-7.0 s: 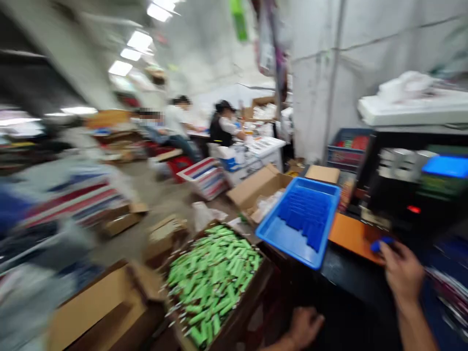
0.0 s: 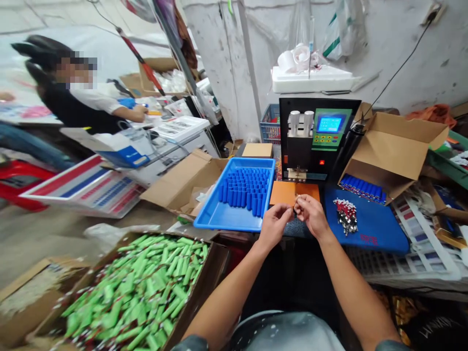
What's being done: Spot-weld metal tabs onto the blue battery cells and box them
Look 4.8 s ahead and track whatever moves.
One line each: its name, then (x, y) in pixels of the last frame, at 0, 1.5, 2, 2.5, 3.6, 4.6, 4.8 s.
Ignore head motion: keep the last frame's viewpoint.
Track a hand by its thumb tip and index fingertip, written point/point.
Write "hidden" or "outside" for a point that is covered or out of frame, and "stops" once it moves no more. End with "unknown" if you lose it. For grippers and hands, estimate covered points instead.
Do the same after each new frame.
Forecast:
blue battery cell: hidden (251, 211) (259, 200) (282, 189) (296, 190) stops
wire lead with metal tabs: (295, 207) hidden hidden (304, 193) (301, 185) stops
left hand: (294, 209)/(293, 212) (259, 216)/(253, 209) (264, 199)/(261, 194) (289, 194)/(288, 187) (299, 192)/(299, 188) stops

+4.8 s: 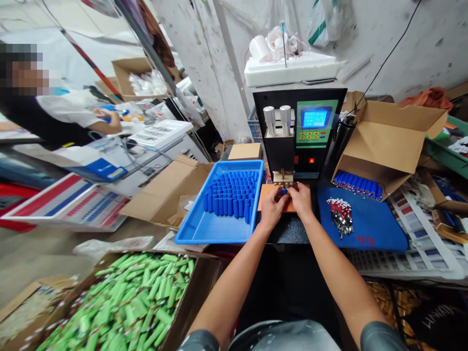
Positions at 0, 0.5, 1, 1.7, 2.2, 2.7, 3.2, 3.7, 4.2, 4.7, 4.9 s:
wire lead with metal tabs: (289, 187) (287, 188) (289, 190) (288, 197) (291, 198) (295, 198) (290, 189) stops
left hand: (288, 196)/(288, 190) (287, 195)/(287, 191) (284, 196)/(283, 190) (285, 201)/(285, 203) (286, 207)/(292, 197) (290, 198)/(289, 198) (288, 197)/(289, 195) stops
right hand: (287, 185)/(287, 189) (288, 186)/(288, 188) (289, 193)/(291, 197) (289, 196)/(291, 200) (293, 195)/(295, 200) (296, 190)/(298, 196) (289, 187)/(291, 192) (287, 186)/(289, 191) stops

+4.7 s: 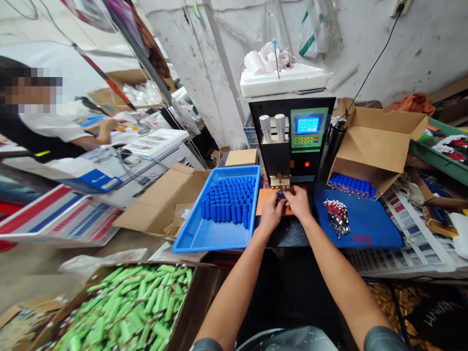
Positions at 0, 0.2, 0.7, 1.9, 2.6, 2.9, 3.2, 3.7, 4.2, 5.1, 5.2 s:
blue battery cell: (281, 196) (281, 195) (281, 195) (351, 204) (370, 190) (370, 189) (369, 191) (369, 192) (371, 193) hidden hidden
wire lead with metal tabs: (284, 192) (285, 191) (285, 192) (350, 211) hidden hidden hidden hidden hidden hidden hidden
left hand: (284, 199)/(287, 197) (283, 199)/(286, 196) (284, 200)/(286, 195) (346, 210)/(351, 202) (373, 194)/(373, 193) (370, 198)/(371, 197) (371, 198)/(373, 195) (372, 199)/(375, 193) (370, 199)/(376, 191) (296, 244)/(298, 240) (290, 255)/(293, 251)
right hand: (284, 189)/(284, 193) (284, 189)/(284, 193) (284, 190)/(284, 193) (356, 198)/(350, 205) (379, 213)/(372, 213) (381, 213)/(374, 213) (380, 213)/(374, 213) (379, 213)/(374, 214) (377, 213)/(373, 213) (361, 208)/(359, 209) (347, 206)/(345, 208)

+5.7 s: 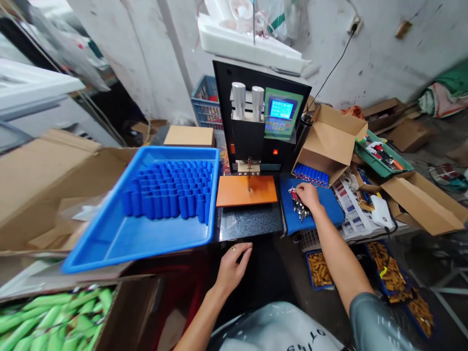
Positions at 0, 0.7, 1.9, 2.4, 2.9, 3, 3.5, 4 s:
wire lead with metal tabs: (295, 192) (315, 190) (249, 213) (235, 220) (235, 226) (226, 226) (229, 233) (247, 220)
left hand: (249, 251)/(252, 247) (251, 256)/(253, 252) (244, 214)/(248, 215) (232, 229)/(239, 220) (230, 233)/(235, 227) (228, 234)/(233, 231) (228, 235)/(228, 240) (205, 220)/(204, 221)
right hand: (298, 189)/(295, 191) (315, 178)/(315, 180) (248, 212)/(249, 205) unknown

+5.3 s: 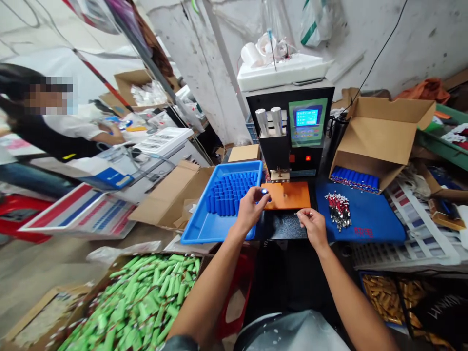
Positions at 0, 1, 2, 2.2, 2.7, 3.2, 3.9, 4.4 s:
wire lead with metal tabs: (301, 219) (287, 185) (287, 185) (287, 185) (287, 185) (287, 189) (285, 196) (289, 195)
blue battery cell: (260, 194) (283, 188) stops
left hand: (267, 195)/(265, 193) (286, 193)/(285, 186) (286, 192)/(285, 185) (286, 192)/(285, 186) (286, 192)/(285, 187) (280, 197)/(280, 193) (283, 201)/(286, 202) (284, 203)/(290, 193)
right hand: (298, 212)/(299, 215) (286, 185)/(286, 186) (285, 184)/(285, 186) (285, 184)/(285, 186) (287, 186)/(288, 188) (287, 189)/(291, 196) (283, 197)/(285, 199) (290, 195)/(293, 199)

